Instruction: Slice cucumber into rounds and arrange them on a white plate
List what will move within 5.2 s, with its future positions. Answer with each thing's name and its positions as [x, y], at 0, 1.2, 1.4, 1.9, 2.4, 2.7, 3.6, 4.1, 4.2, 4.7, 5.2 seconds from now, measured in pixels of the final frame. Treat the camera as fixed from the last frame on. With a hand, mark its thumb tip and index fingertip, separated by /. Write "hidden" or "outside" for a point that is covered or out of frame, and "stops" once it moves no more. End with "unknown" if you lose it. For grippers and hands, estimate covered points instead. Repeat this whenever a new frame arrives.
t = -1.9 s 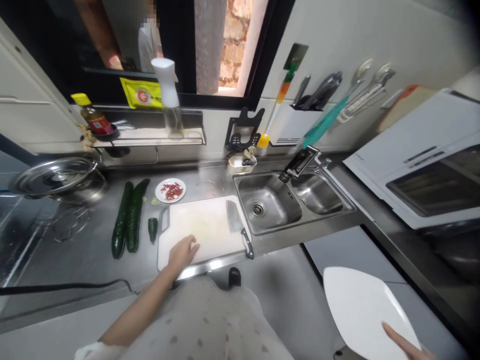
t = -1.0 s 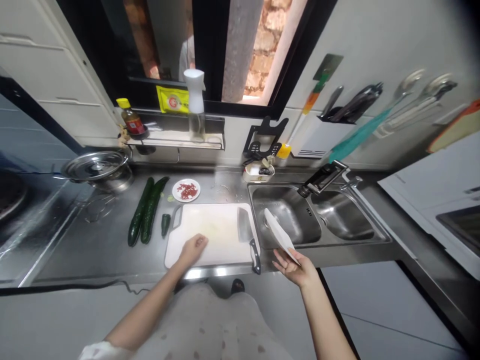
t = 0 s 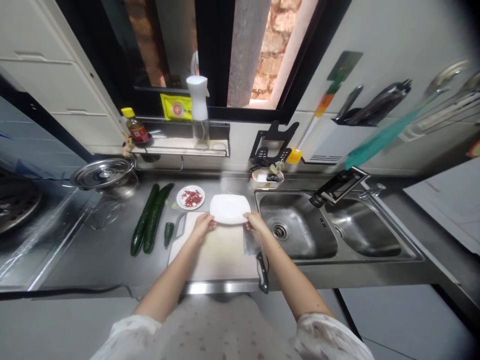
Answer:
white square plate: [229, 208] [225, 199] stops
short cucumber piece: [169, 234] [169, 234] [169, 234] [169, 234] [169, 234] [169, 234] [169, 229] [169, 226] [170, 226] [194, 236] [205, 243]
left hand: [215, 216]/[215, 216] [211, 210]/[213, 209] [210, 210]/[212, 209] [211, 209]/[212, 207] [214, 211]/[211, 205] [201, 229]/[201, 224] [169, 233]/[166, 226] [171, 229]/[166, 223] [173, 229]/[168, 223] [195, 235]/[194, 230] [207, 246]/[208, 239]
right hand: [243, 214]/[243, 214] [237, 205]/[242, 204] [236, 205]/[241, 204] [236, 205]/[241, 204] [239, 205]/[245, 201] [250, 229]/[252, 226] [256, 251]/[259, 250] stops

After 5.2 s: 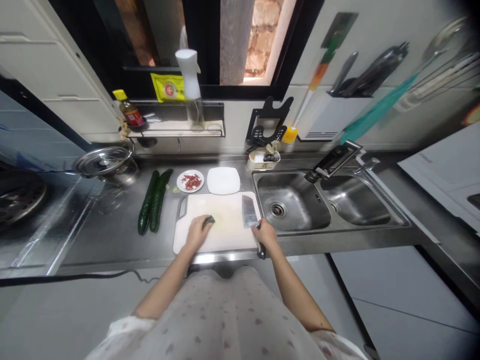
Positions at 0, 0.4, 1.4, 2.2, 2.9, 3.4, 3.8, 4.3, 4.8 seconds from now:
black-handled cleaver: [251, 219] [248, 216] [218, 216] [217, 218] [221, 224] [217, 218] [216, 218] stops
right hand: [254, 226]/[258, 224] [253, 224]/[254, 222] [226, 229]/[226, 228] [227, 231]/[226, 229] [231, 238]/[229, 237] [228, 232]/[225, 231] [227, 231]/[224, 229] stops

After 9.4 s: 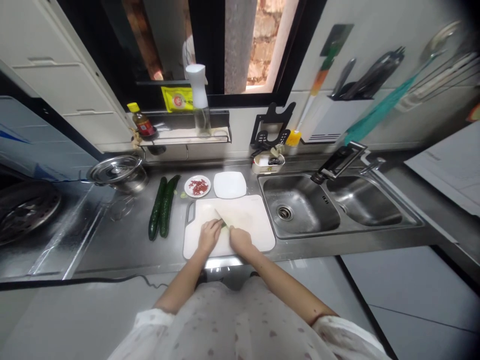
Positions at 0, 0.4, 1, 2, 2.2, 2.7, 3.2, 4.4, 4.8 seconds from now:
black-handled cleaver: [224, 222] [223, 221] [231, 228] [242, 232] [241, 233] [245, 228] [247, 228] [229, 217] [225, 220]
left hand: [220, 227]/[223, 221] [220, 227]/[223, 222] [221, 227]/[222, 222] [226, 226]/[226, 222] [225, 224]/[226, 224] [202, 208]/[201, 207] [199, 205]/[199, 200] [219, 227]/[221, 222] [220, 228]/[223, 223]
right hand: [234, 234]/[231, 233] [233, 232]/[230, 230] [242, 240]/[240, 239] [246, 233]/[242, 224] [247, 233]/[243, 225] [257, 234]/[254, 224] [260, 235]/[256, 225] [237, 228]/[238, 231] [234, 232]/[234, 232]

